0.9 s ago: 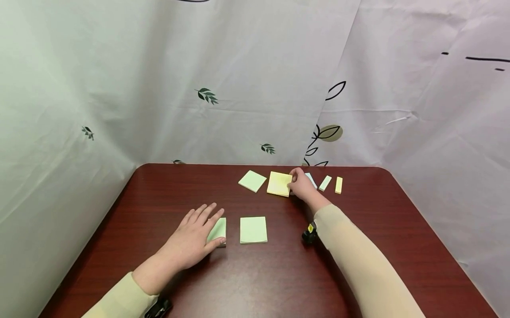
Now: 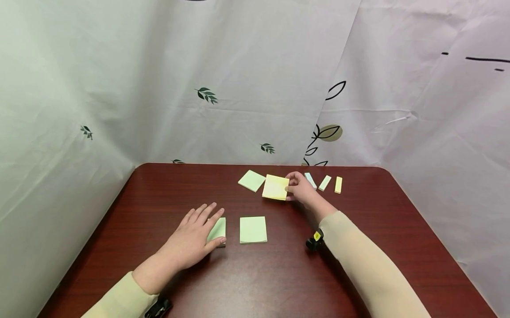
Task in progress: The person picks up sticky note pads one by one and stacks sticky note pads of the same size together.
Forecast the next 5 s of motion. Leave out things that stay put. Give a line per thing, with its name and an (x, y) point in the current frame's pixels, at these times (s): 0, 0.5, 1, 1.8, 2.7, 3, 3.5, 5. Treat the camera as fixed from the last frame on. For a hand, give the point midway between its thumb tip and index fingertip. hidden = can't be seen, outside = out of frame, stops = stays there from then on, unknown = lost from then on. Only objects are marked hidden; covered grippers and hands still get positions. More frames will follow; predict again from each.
yellow square sticky note pad: (276, 187) (265, 207) (258, 223) (257, 226) (254, 228) stops
right hand: (282, 184) (271, 203) (261, 217) (256, 223) (254, 226) (254, 225) (253, 226) (279, 209)

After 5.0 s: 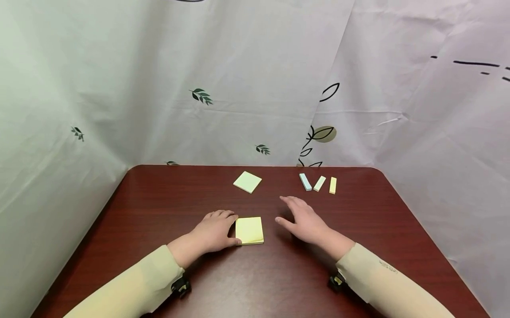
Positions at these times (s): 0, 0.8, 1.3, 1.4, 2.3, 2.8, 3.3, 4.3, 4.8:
light green square sticky note pad: (247, 182) (247, 182) (247, 182) (247, 182) (247, 182) (247, 182) (247, 182) (259, 182) (272, 198)

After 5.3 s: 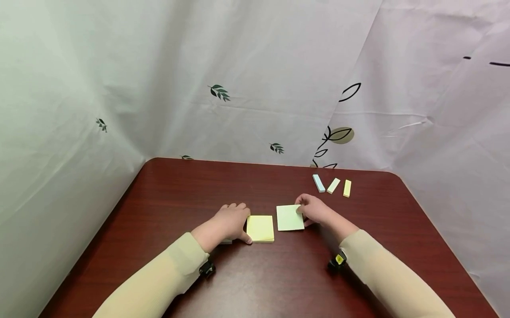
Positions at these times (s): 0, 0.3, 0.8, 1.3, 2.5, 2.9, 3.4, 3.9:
light green square sticky note pad: (290, 217) (290, 224) (292, 228) (293, 228) (292, 229) (292, 229) (293, 225) (294, 219)
right hand: (294, 210) (297, 218) (299, 222) (297, 222) (297, 224) (298, 227) (297, 219) (297, 211)

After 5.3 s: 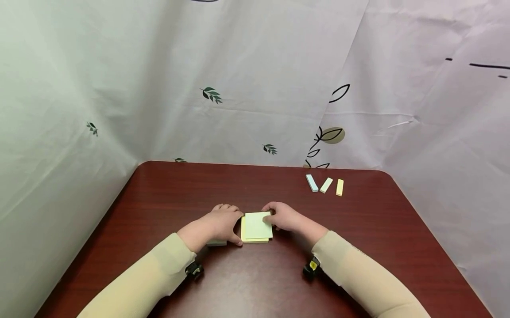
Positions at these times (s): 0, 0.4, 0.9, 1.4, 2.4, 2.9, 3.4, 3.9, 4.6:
left hand: (239, 233) (239, 233) (238, 232) (238, 232) (238, 232) (239, 231) (236, 217) (222, 214) unknown
right hand: (259, 219) (257, 222) (255, 224) (255, 225) (254, 226) (254, 223) (271, 213) (303, 208) (309, 200)

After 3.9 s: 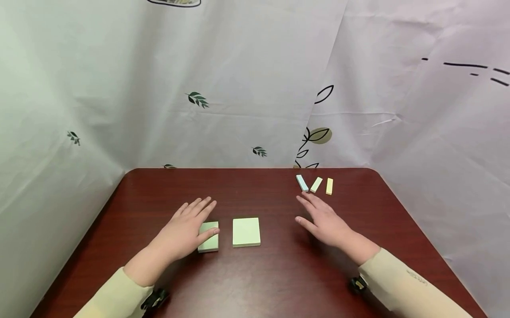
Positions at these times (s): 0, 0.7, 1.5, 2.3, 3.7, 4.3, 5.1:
narrow light blue sticky note pad: (302, 183) (302, 183) (300, 181) (299, 184) (281, 226) stops
right hand: (293, 209) (299, 201) (298, 183) (298, 186) (276, 226) (274, 227) (278, 224)

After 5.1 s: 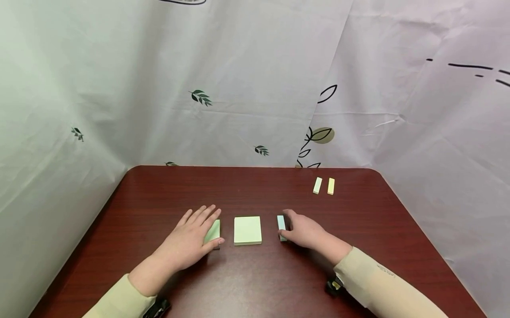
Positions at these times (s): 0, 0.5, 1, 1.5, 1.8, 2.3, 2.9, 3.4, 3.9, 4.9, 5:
right hand: (279, 223) (304, 209) (318, 205) unknown

